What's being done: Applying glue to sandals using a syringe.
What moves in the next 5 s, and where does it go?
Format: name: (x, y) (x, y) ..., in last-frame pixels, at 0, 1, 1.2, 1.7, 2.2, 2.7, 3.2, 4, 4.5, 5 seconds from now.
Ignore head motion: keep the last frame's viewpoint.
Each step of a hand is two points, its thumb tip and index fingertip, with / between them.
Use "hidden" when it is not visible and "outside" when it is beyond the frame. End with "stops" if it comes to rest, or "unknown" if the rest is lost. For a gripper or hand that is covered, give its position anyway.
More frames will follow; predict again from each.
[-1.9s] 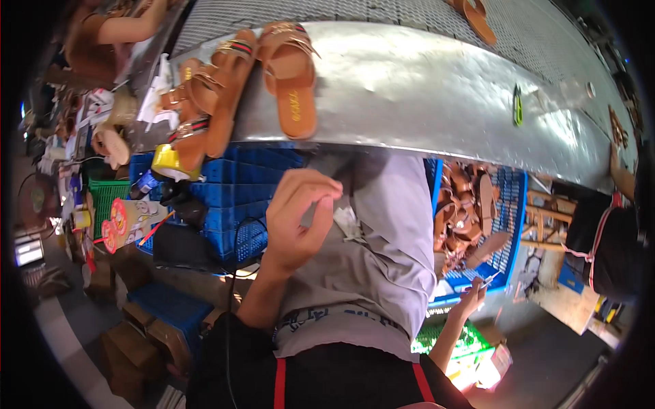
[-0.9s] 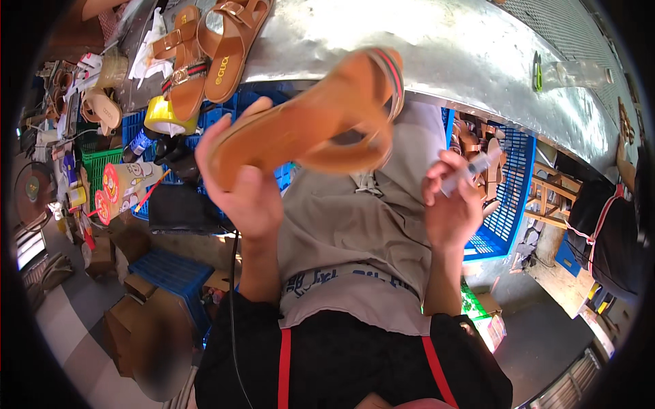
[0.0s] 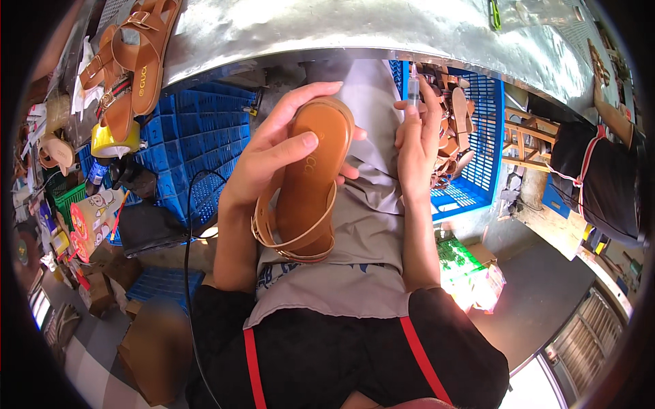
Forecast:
clear glue syringe: (413, 92) (412, 140) (397, 159) (416, 173) (377, 247) (369, 251) (369, 254) (370, 256) (371, 257) (373, 261)
tan sandal with striped strap: (309, 179) (289, 174) (302, 181) (285, 214) (273, 267) (275, 269) (277, 266) stops
left hand: (318, 133)/(336, 86) (305, 120)/(313, 69) (321, 136)/(326, 91) (317, 172)/(326, 149) (316, 250)/(309, 242) stops
right hand: (406, 110)/(423, 82) (400, 165)/(417, 129) (388, 184)/(403, 150) (413, 201)/(427, 167) (385, 264)/(381, 238) (378, 265)/(370, 242) (382, 268)/(371, 247) (382, 269)/(374, 248) (382, 270)/(374, 249) (385, 275)/(377, 252)

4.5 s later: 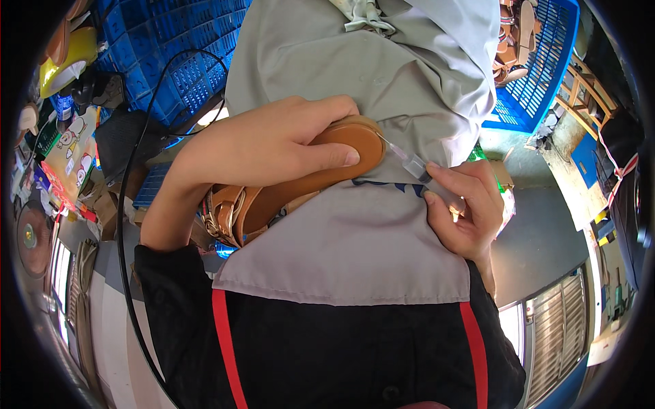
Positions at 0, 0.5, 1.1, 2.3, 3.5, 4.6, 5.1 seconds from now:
clear glue syringe: (425, 174) (426, 178) (425, 182) (424, 194) hidden (494, 96) (420, 151)
tan sandal with striped strap: hidden hidden hidden hidden hidden (310, 112) (288, 174)
left hand: (353, 158)/(344, 139) (352, 158)/(345, 140) (352, 153)/(346, 140) (353, 148)/(355, 136) (411, 1)/(432, 16) (368, 47)/(402, 21) (340, 137)/(354, 110)
right hand: (433, 193)/(434, 167) (434, 199)/(436, 171) (435, 201)/(437, 174) (436, 208)/(435, 183) unknown

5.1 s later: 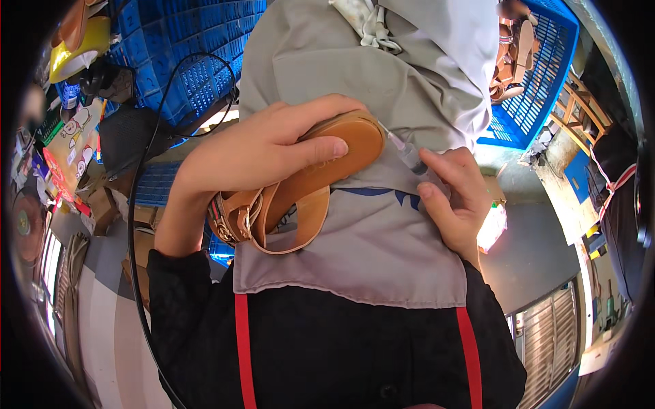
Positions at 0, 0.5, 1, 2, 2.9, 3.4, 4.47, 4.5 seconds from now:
clear glue syringe: (418, 164) (412, 173) (408, 176) (410, 178) (411, 178) (411, 179) hidden hidden
left hand: (345, 148)/(358, 123) (330, 159)/(348, 134) (336, 162)/(352, 139) (339, 165)/(361, 143) (337, 163)/(354, 144) (335, 164)/(351, 144) (340, 162)/(353, 141) (340, 162)/(353, 141)
right hand: (420, 188)/(423, 150) (418, 194)/(415, 159) (416, 199)/(410, 164) (421, 198)/(412, 165) (423, 196)/(415, 166) (425, 197)/(418, 167) unknown

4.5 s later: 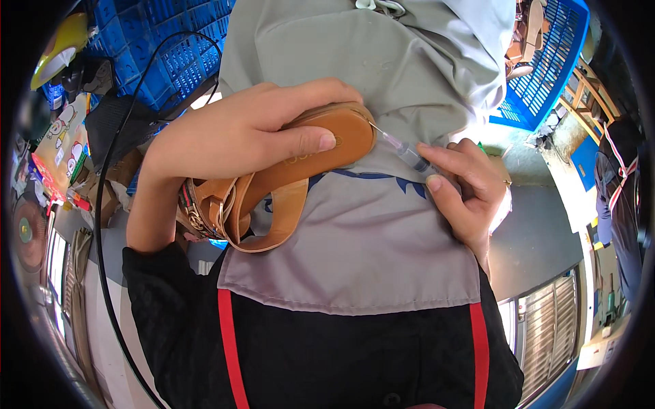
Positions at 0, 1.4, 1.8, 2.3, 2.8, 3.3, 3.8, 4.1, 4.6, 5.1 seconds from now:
clear glue syringe: hidden (418, 166) (418, 169) (417, 173) (465, 184) (529, 304) (551, 221) outside hidden (492, 105)
tan sandal with striped strap: (278, 170) (280, 170) (280, 169) (280, 171) (277, 162) (553, 128) hidden hidden hidden hidden
left hand: (335, 140)/(350, 115) (333, 134)/(349, 106) (332, 134)/(349, 105) (332, 135)/(349, 106) (323, 122)/(345, 86) (611, 134)/(599, 104) (465, 44)/(430, 79) (342, 45)/(326, 96) outside outside

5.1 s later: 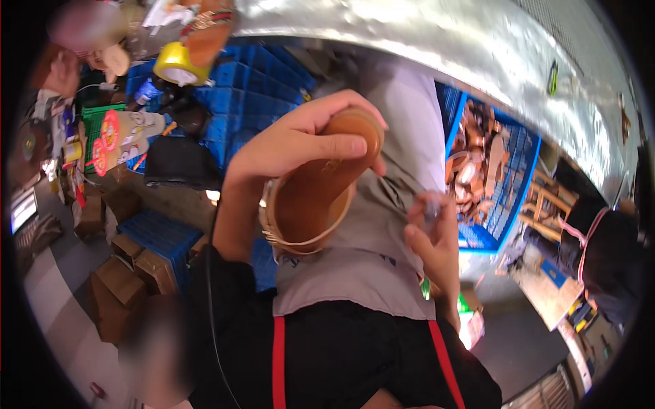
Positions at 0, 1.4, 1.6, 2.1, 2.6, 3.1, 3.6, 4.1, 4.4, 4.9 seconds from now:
clear glue syringe: (431, 212) (467, 124) (446, 151) (390, 241) (386, 239) (386, 241) (386, 242) (386, 244) (388, 245) (443, 214)
tan sandal with striped strap: (319, 182) (292, 244) (294, 244) (298, 243) (297, 247) (297, 248) (297, 249) (297, 249) (299, 247) (326, 156)
left hand: (367, 134)/(378, 114) (345, 227)/(341, 225) (346, 225)/(343, 224) (350, 223)/(349, 222) stops
right hand: (400, 230)/(407, 199) (458, 138)/(475, 117) (442, 162)/(454, 140) (392, 255)/(392, 228) (388, 254)/(385, 227) (389, 255)/(385, 229) (390, 255)/(386, 230) (390, 257)/(387, 233) (392, 258)/(388, 235) (431, 235)/(435, 194)

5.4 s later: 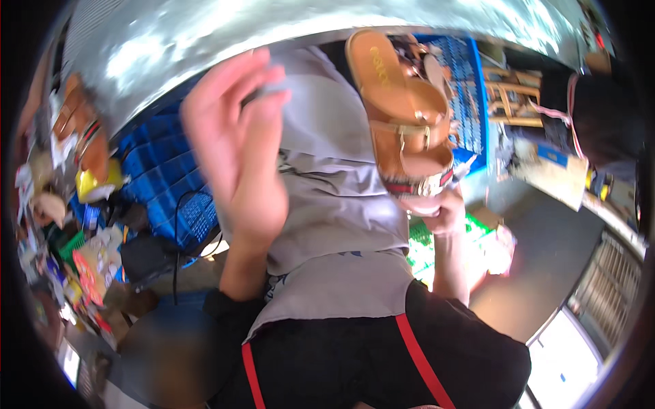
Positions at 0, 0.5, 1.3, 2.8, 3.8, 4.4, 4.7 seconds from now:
clear glue syringe: (461, 171) (466, 173) (488, 211) (336, 187) (283, 174) stops
tan sandal with striped strap: (403, 121) (419, 131) (351, 181) (239, 177) (222, 191) (213, 203) (215, 203)
left hand: (256, 96)/(237, 51) outside (414, 280)/(431, 256) (179, 154)/(159, 117) (228, 165)/(203, 180) (229, 185)/(201, 204) (230, 187)/(201, 205)
right hand: (427, 194)/(424, 166) (449, 172)/(429, 158) (457, 226)/(440, 197) (299, 202)/(286, 160) (305, 194)/(274, 162) (299, 190)/(276, 158) (298, 187)/(279, 158)

